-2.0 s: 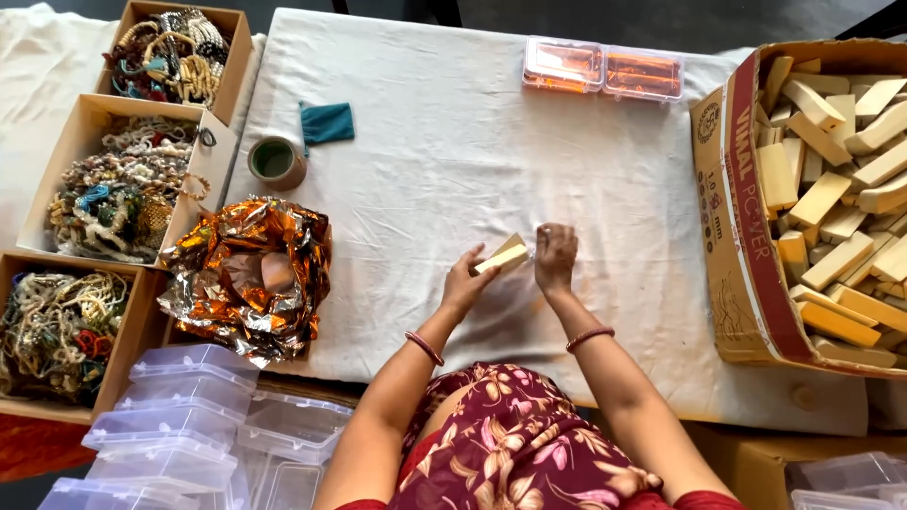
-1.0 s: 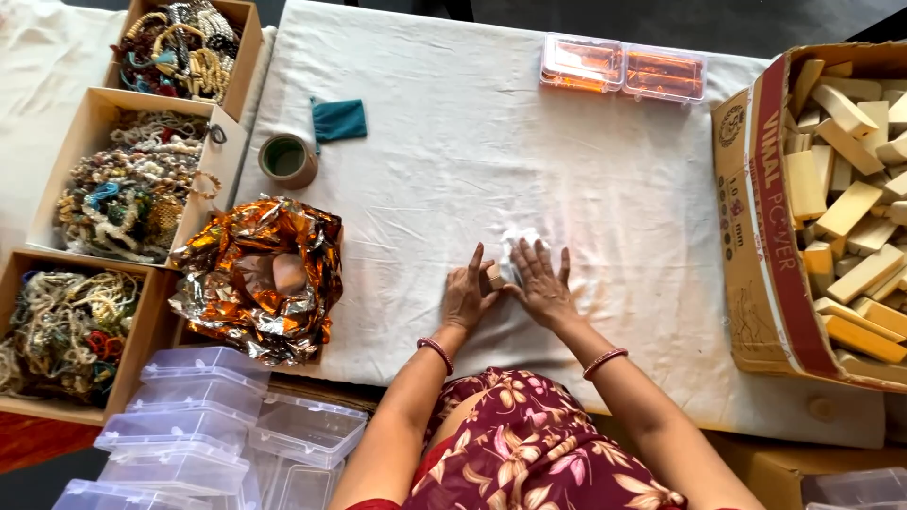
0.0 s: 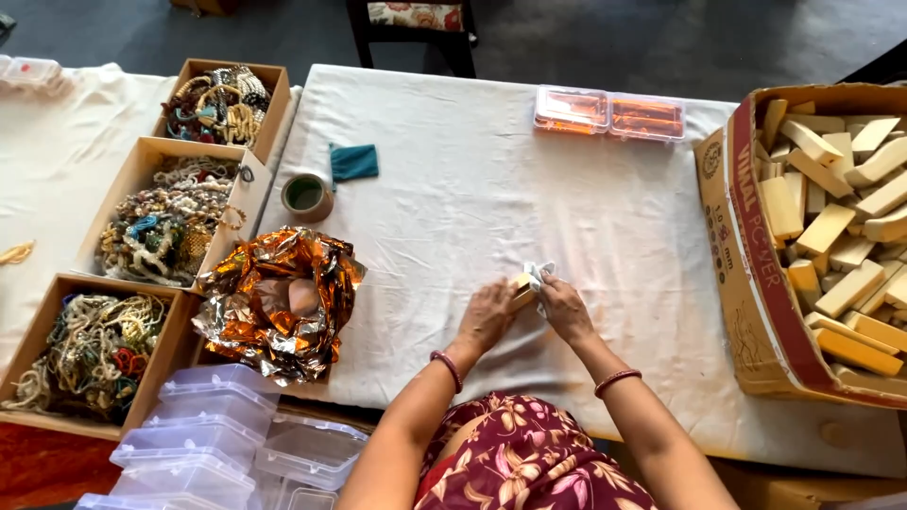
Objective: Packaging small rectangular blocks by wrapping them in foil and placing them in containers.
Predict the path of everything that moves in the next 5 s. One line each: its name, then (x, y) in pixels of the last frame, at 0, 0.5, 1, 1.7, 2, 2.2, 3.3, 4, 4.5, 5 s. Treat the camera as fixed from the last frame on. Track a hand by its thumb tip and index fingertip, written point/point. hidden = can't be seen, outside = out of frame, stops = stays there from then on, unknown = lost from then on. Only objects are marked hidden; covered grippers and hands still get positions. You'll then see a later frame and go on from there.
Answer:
pale wooden block: (520, 283) (502, 294) (507, 294) (513, 294) (516, 294) (525, 290) hidden hidden hidden (494, 285)
small white cloth: (540, 276) (517, 275) (518, 281) (522, 277) (509, 316) (510, 310) (484, 296) (497, 263) (500, 259) (537, 282)
left hand: (514, 316)/(515, 281) (496, 287)/(507, 298) (502, 287)/(522, 291) (516, 295)/(517, 292) (503, 287)/(511, 288) (510, 292)/(517, 300) (445, 263)/(458, 271) (494, 268)/(507, 263) (492, 263)/(495, 247) (486, 265)/(499, 270)
right hand: (541, 292)/(541, 280) (501, 296)/(504, 270) (493, 299)/(501, 277) (518, 297)/(520, 278) (498, 332)/(493, 326) (515, 317)/(509, 317) (487, 311)/(484, 304) (513, 259)/(502, 246) (506, 269)/(513, 242) (525, 281)/(543, 270)

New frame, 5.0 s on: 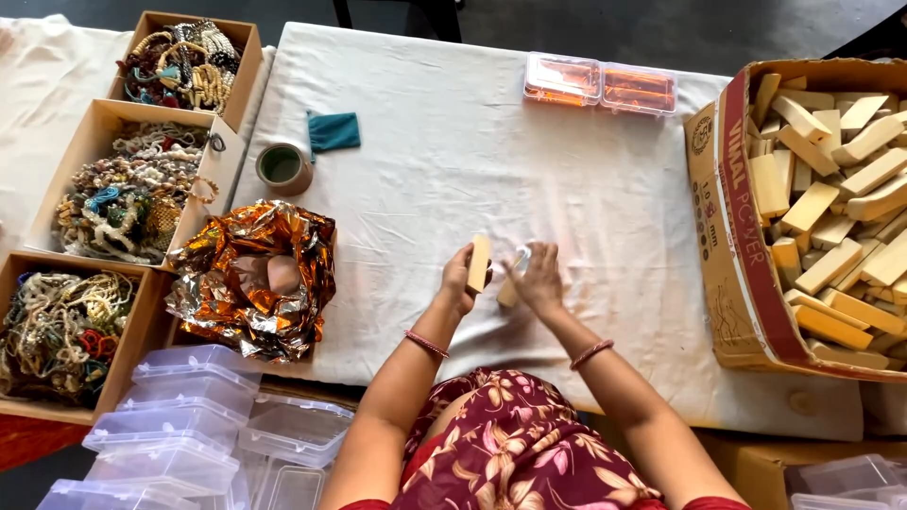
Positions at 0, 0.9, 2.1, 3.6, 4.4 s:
pale wooden block: (509, 290) hidden hidden (474, 232) hidden
small white cloth: (522, 259) (511, 232) (480, 241) (488, 267) (483, 270)
left hand: (470, 243)/(483, 248) (494, 257)/(502, 244) (464, 251)/(481, 253) (474, 242)/(466, 224) (478, 240)/(502, 235)
right hand: (510, 259)/(528, 246) (505, 246)/(514, 226) (470, 265)/(486, 231) (486, 257)/(486, 242) (479, 262)/(483, 244)

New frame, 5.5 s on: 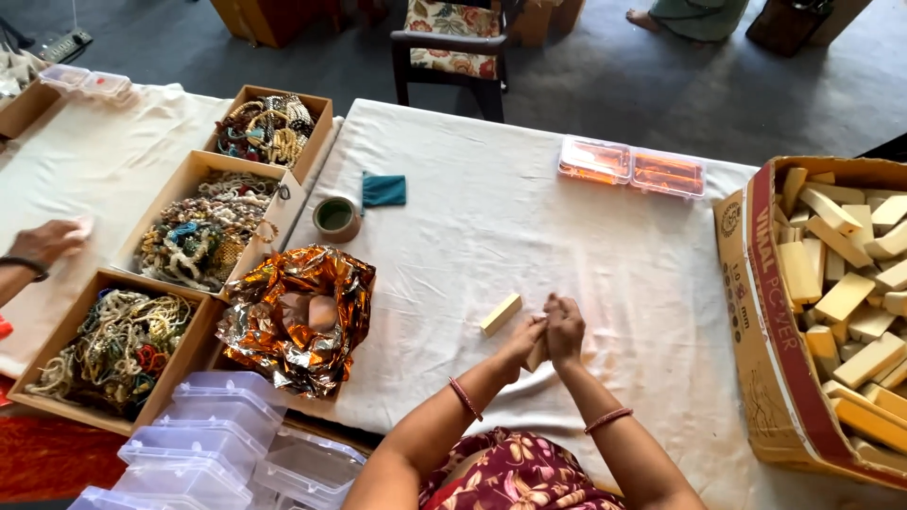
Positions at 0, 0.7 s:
pale wooden block: (536, 353) (546, 330)
small white cloth: (550, 305) (556, 326)
left hand: (544, 318)/(550, 324) (513, 335)/(502, 299)
right hand: (554, 298)/(545, 302) (548, 323)/(550, 305)

